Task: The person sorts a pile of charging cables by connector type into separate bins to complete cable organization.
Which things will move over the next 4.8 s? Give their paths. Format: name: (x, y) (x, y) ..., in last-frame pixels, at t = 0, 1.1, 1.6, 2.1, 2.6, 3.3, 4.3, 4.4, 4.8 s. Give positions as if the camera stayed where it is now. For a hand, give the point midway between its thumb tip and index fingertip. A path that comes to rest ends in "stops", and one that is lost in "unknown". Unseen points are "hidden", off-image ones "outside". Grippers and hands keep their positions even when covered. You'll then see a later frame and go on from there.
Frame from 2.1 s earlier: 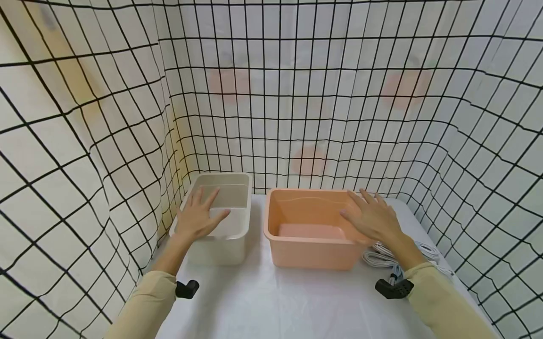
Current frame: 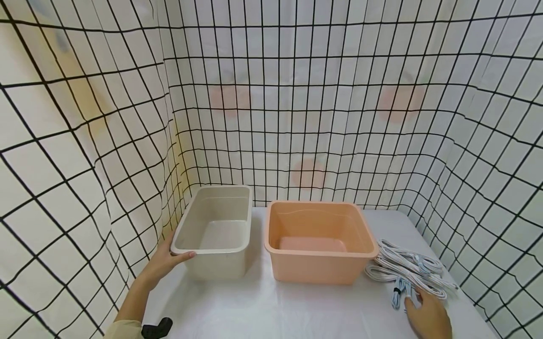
light blue bundled charging cable: (411, 294) (419, 291) (423, 272) (400, 236) (379, 225) (364, 215) (321, 204) (316, 204) (292, 201)
right hand: (415, 292) (419, 290) (423, 269) (404, 238) (383, 226) (369, 218) (326, 206) (321, 206) (298, 202)

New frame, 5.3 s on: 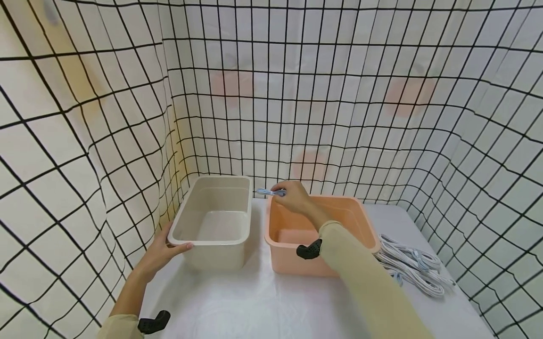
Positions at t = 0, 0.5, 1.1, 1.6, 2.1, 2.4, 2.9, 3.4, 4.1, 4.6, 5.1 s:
light blue bundled charging cable: (271, 192) (249, 190) (234, 203) (233, 225) stops
right hand: (276, 193) (255, 191) (239, 182) (245, 189) (254, 189) (260, 188) (273, 189) (290, 191) (310, 197) (331, 198) (351, 202)

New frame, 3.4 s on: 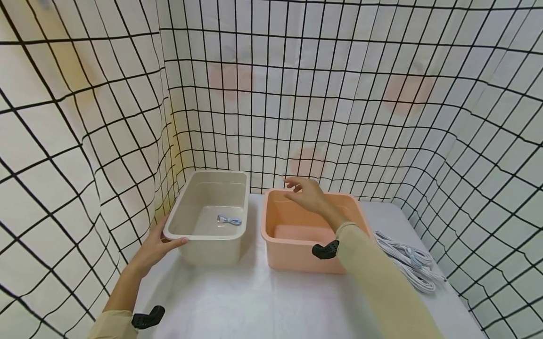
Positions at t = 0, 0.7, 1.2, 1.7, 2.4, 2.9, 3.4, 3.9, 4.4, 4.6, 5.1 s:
right hand: (288, 187) (308, 194) (328, 195) (348, 199) (368, 207) (385, 222) (400, 237) (411, 248) (415, 254) stops

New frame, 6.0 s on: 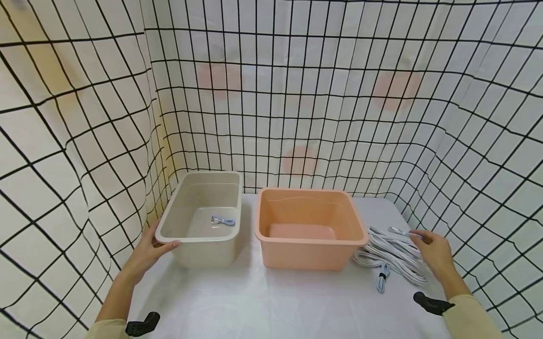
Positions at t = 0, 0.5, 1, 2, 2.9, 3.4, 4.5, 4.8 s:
light blue bundled charging cable: (404, 234) (381, 208) (354, 194) (317, 178) (272, 173) (251, 179) (222, 230) (222, 230)
right hand: (413, 233) (392, 207) (364, 191) (325, 177) (280, 171) (259, 176) (234, 177) (234, 178)

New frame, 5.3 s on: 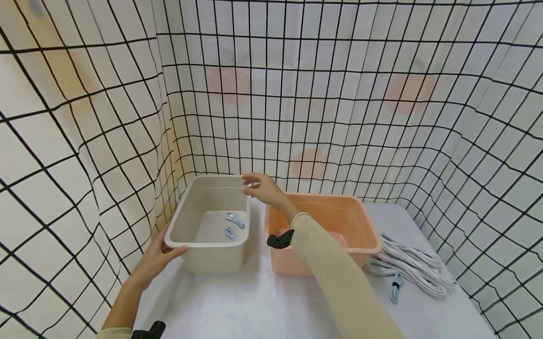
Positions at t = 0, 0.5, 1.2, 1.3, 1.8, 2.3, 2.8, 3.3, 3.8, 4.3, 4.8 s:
right hand: (246, 184) (256, 186) (270, 195) (272, 195) (289, 198) (303, 197) (317, 199) (336, 205) (358, 211) (376, 221) (390, 239)

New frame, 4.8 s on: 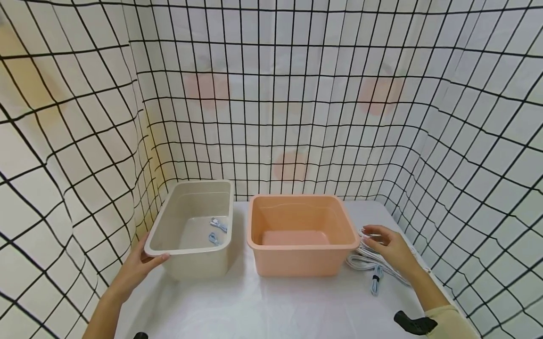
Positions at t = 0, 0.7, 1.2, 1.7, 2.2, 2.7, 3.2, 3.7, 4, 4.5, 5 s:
light blue cable with black strap: (376, 280) (376, 280) (376, 281) (383, 284) (384, 280) (386, 272) (388, 262) (385, 241) (381, 231) (360, 208) (326, 192)
right hand: (367, 233) (377, 261) (381, 276) (385, 282) (387, 278) (390, 271) (391, 262) (389, 241) (385, 230) (364, 208) (330, 192)

